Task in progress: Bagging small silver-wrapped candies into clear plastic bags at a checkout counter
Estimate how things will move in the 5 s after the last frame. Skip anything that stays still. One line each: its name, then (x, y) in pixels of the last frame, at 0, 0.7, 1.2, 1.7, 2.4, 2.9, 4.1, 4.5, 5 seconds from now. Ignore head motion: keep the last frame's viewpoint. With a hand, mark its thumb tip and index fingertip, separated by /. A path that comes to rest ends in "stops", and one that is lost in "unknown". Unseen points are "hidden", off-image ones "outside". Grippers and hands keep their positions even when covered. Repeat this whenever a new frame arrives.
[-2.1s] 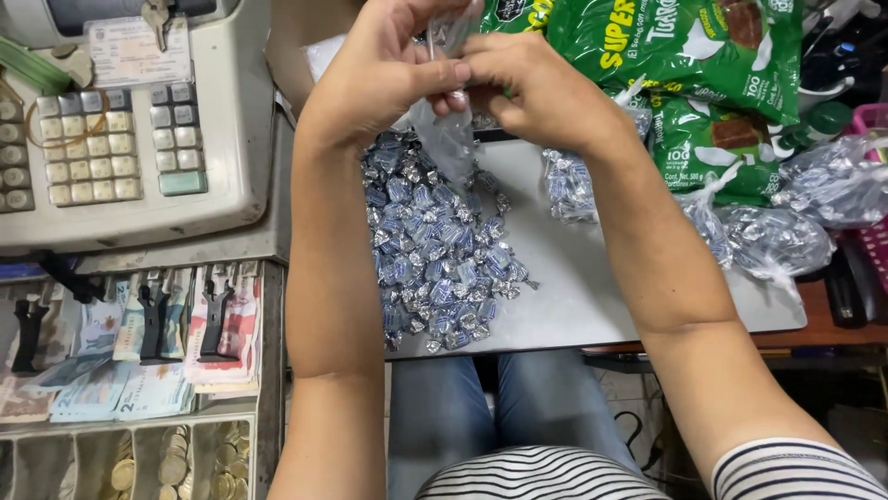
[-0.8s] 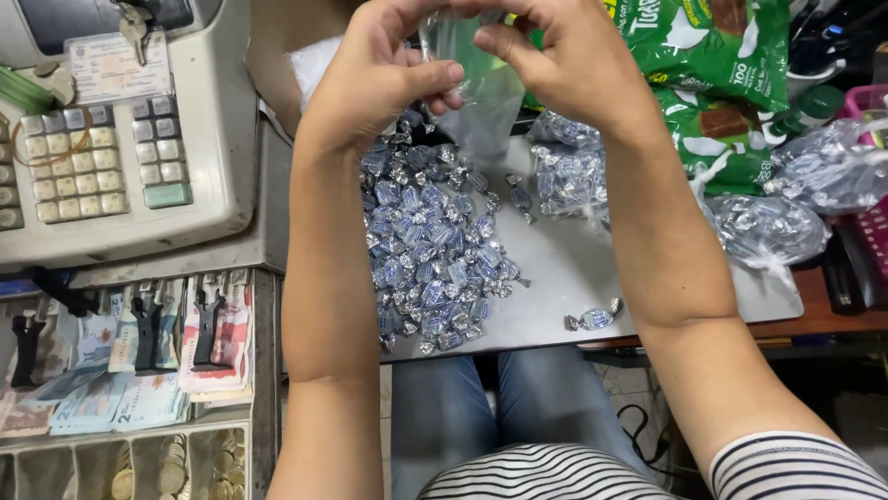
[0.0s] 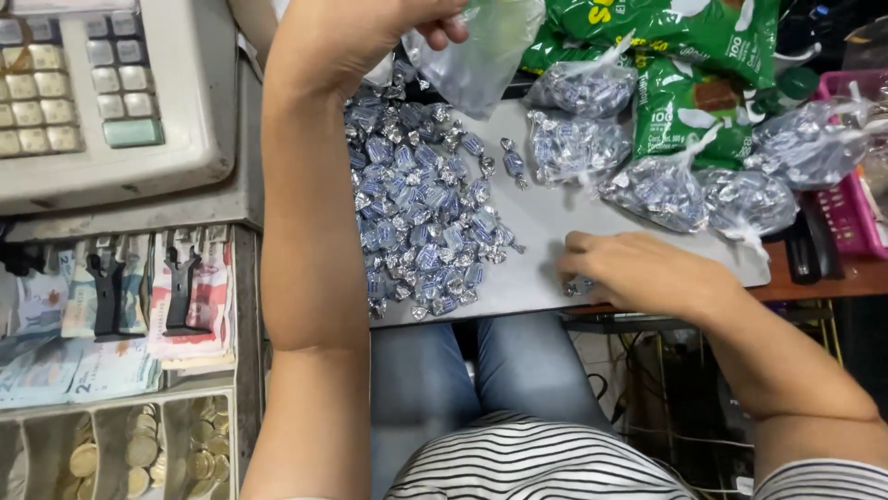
clear plastic bag: (476, 53) (483, 38) (453, 30) (448, 35) (462, 59) (415, 22) (453, 32) (413, 20) (430, 22)
silver-wrapped candy: (513, 162) (513, 162) (501, 169) (491, 174) hidden hidden hidden hidden hidden
left hand: (457, 2)/(455, 12) (462, 1)/(457, 20) outside outside (462, 16)/outside outside outside outside outside
right hand: (600, 291)/(567, 274) (545, 89)/(548, 72) (478, 145)/(479, 144) (522, 157)/(505, 160) (460, 3)/outside (425, 154)/(406, 116) outside (453, 112)/(445, 118) (547, 47)/(542, 30)

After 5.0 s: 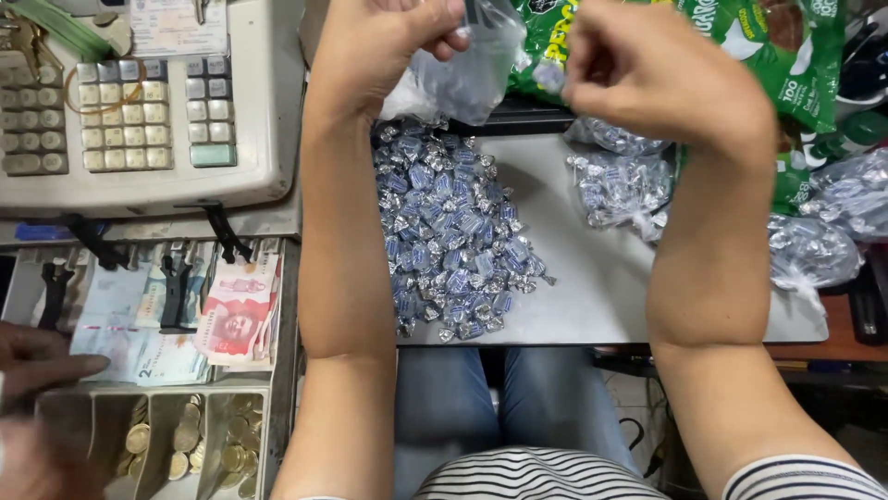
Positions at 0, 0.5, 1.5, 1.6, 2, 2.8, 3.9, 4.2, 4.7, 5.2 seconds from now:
clear plastic bag: (475, 67) (489, 64) (494, 72) (494, 66) (483, 59) (465, 63) (474, 70) (511, 116) (460, 78) (464, 78)
left hand: (461, 8)/(454, 13) (470, 14)/outside (486, 20)/outside (477, 16)/outside (466, 11)/outside outside/(458, 9) (466, 13)/(468, 8) (505, 57)/(505, 31) (451, 32)/(455, 42) unknown
right hand: (584, 91)/(580, 75) (546, 165)/(539, 133) (548, 105)/(558, 100) (531, 157)/(535, 137) (525, 161)/(518, 161) (475, 206)/(470, 172) (567, 81)/(594, 58) (499, 57)/(496, 50) (512, 222)/(498, 170) (516, 200)/(498, 180)

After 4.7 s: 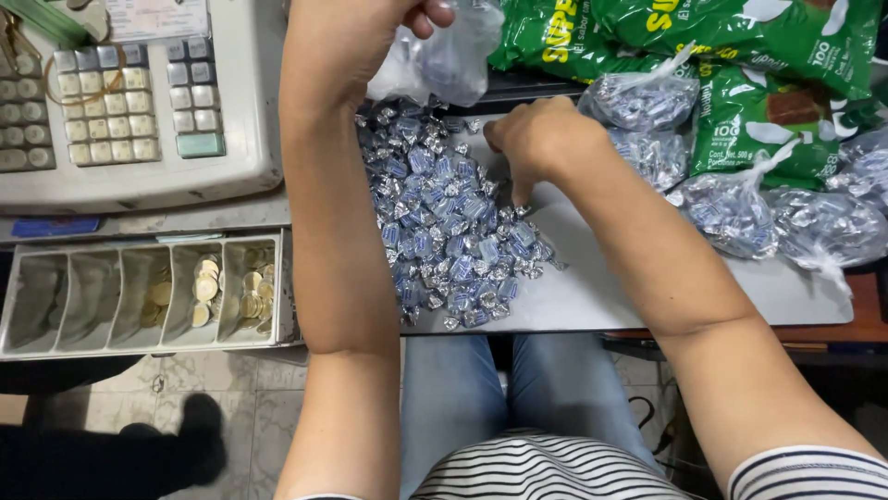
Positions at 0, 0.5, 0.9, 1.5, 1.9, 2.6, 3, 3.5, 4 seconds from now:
clear plastic bag: (458, 53) (463, 53) (466, 53) (471, 57) (469, 55) (469, 57) (467, 58) (463, 60) (519, 89)
small bunch of silver-wrapped candies: hidden hidden hidden hidden hidden (497, 153) (497, 138) (548, 121) hidden
right hand: (518, 205)/(503, 150) (521, 182)/(503, 161) (516, 149)/(505, 156) (509, 161)/(506, 148) (516, 201)/(495, 171) (519, 151)/(511, 154) (508, 162)/(494, 155) (519, 128)/(525, 117) (501, 8)/(518, 9)

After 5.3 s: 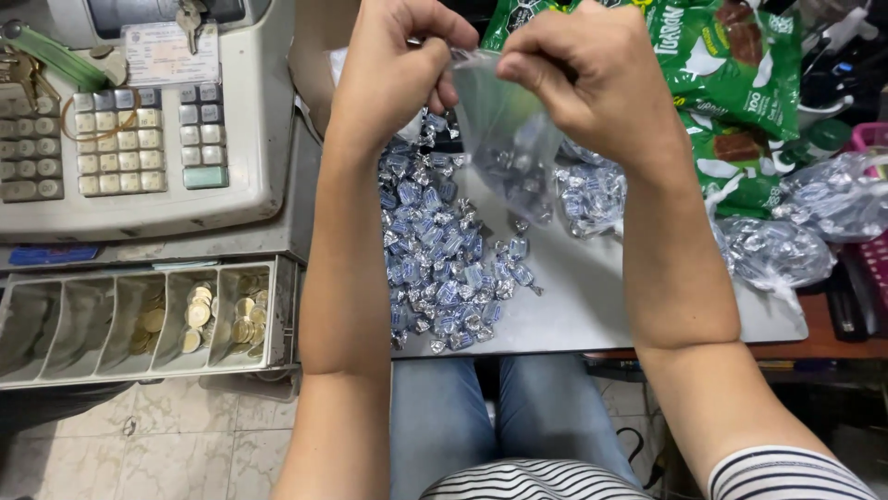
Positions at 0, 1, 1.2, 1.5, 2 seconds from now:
clear plastic bag: (509, 136) (527, 420) (456, 425) (511, 451) (471, 379)
left hand: (431, 62)/(471, 46) (480, 387)/(557, 435) (503, 423)/(529, 402) (544, 467)/(561, 470) (521, 409)/(511, 408)
right hand: (490, 60)/(505, 68) (489, 489)/(515, 484) (547, 478)/(539, 490) (644, 457)/(626, 484) (536, 423)/(529, 425)

